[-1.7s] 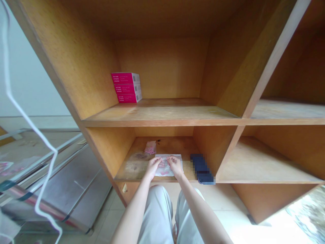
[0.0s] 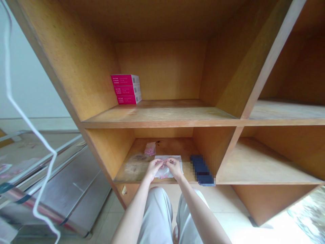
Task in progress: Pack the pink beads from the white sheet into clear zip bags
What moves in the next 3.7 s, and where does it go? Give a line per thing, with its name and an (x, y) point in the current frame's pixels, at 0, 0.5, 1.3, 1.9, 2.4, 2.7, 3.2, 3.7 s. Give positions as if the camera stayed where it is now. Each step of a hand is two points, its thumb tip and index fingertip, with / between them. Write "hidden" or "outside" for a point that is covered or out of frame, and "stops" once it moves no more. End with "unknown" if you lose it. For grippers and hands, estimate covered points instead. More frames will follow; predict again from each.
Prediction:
clear zip bag with pink beads: (162, 170) (163, 170) (163, 164) (166, 159) (164, 152) stops
left hand: (164, 162)/(164, 163) (163, 161)/(164, 164) (161, 159)/(162, 159) (162, 162)/(161, 161) (162, 159)/(162, 155) (163, 159)/(163, 154) stops
right hand: (166, 162)/(165, 163) (166, 162)/(165, 163) (168, 159)/(166, 162) (174, 155)/(170, 157) (167, 159)/(166, 158) (167, 159)/(167, 160) stops

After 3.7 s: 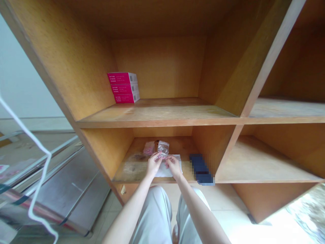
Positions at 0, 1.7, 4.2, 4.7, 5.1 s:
clear zip bag with pink beads: (163, 150) (150, 148) stops
left hand: (162, 157)/(162, 152) (149, 147)/(149, 147) unknown
right hand: (167, 159)/(167, 160) (168, 160)/(167, 159) (199, 236)/(200, 243) stops

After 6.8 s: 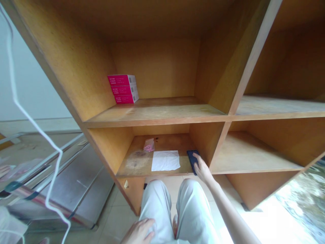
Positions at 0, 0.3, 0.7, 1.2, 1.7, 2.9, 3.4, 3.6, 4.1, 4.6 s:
clear zip bag with pink beads: (149, 146) (149, 146) (149, 146) (149, 146) (149, 146) (151, 145) (146, 139) (146, 138) (152, 151) (153, 154)
left hand: (153, 235)/(156, 226) (142, 226)/(145, 215) (157, 195)/(160, 188) (167, 183)/(171, 170) (167, 185)/(171, 171) (152, 145)/(151, 145) (143, 138)/(144, 139) (139, 137)/(140, 138) (147, 149)/(147, 149) (147, 150)/(147, 151)
right hand: (197, 164)/(194, 154) (197, 194)/(191, 191) (188, 213)/(183, 210) (189, 212)/(185, 211) (189, 212)/(184, 212) (188, 211)/(184, 211) (188, 211)/(184, 211) (185, 204)/(180, 203) (168, 151)/(167, 150) (162, 154)/(161, 153)

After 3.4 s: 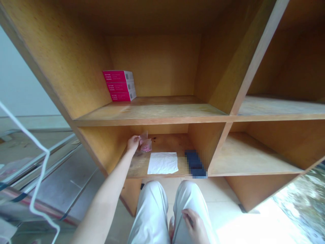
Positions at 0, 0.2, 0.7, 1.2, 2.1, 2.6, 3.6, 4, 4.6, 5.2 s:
clear zip bag with pink beads: (143, 139) (142, 138) (149, 152) (150, 155) (153, 158) stops
left hand: (140, 138)/(140, 139) (136, 137)/(136, 138) (143, 149)/(143, 150) (143, 150)/(144, 152) (153, 155)/(153, 158) (154, 154)/(154, 157) (154, 154)/(153, 158) (153, 156)/(153, 159) (152, 156)/(154, 155) (154, 155)/(155, 156)
right hand: (184, 215)/(181, 215) (182, 208)/(177, 207) (165, 152)/(165, 151) (159, 155)/(158, 154) (157, 157)/(156, 159) (156, 157)/(156, 158) (155, 156)/(155, 158) (155, 158)/(154, 158) (156, 158)/(157, 158) (155, 158)/(152, 157)

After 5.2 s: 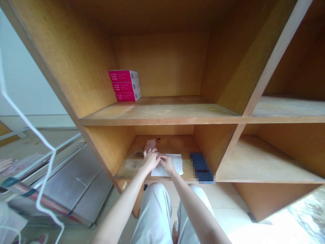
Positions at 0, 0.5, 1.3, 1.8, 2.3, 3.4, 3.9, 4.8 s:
clear zip bag with pink beads: (158, 159) hidden hidden (154, 156) (153, 154) (151, 156) (150, 157) (147, 156)
left hand: (158, 157)/(159, 157) (158, 157)/(160, 158) (159, 155)/(162, 156) (140, 153)/(144, 155) (146, 156)/(148, 160) (154, 160)/(154, 148) (154, 161)/(154, 151) (149, 159)/(149, 153)
right hand: (159, 159)/(156, 158) (158, 161)/(155, 161) (158, 160)/(156, 162) (157, 158)/(156, 159) (157, 154)/(157, 154) (154, 157)/(154, 156) (153, 158)/(152, 157) (166, 150)/(162, 148)

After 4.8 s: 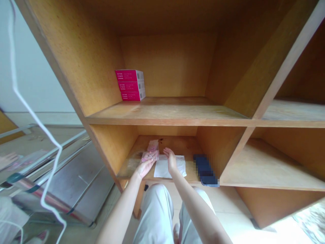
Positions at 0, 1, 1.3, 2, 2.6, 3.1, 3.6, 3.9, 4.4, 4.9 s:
clear zip bag with pink beads: (150, 157) (155, 159) (156, 159) (156, 156) (153, 155) (152, 156) (152, 156) (152, 155) (155, 157) (158, 157)
left hand: (153, 160)/(152, 153) (160, 165)/(158, 157) (160, 164)/(158, 156) (163, 158)/(160, 155) (157, 155)/(155, 152) (155, 156)/(154, 152) (155, 156)/(153, 151) (155, 158)/(153, 151) (152, 154)/(154, 151) (151, 154)/(156, 153)
right hand: (169, 151)/(166, 149) (167, 152)/(162, 151) (168, 152)/(162, 151) (168, 152)/(163, 151) (170, 152)/(165, 150) (171, 152)/(166, 150) (162, 153)/(162, 151) (159, 156)/(161, 153) (163, 156)/(162, 153) (168, 154)/(166, 152)

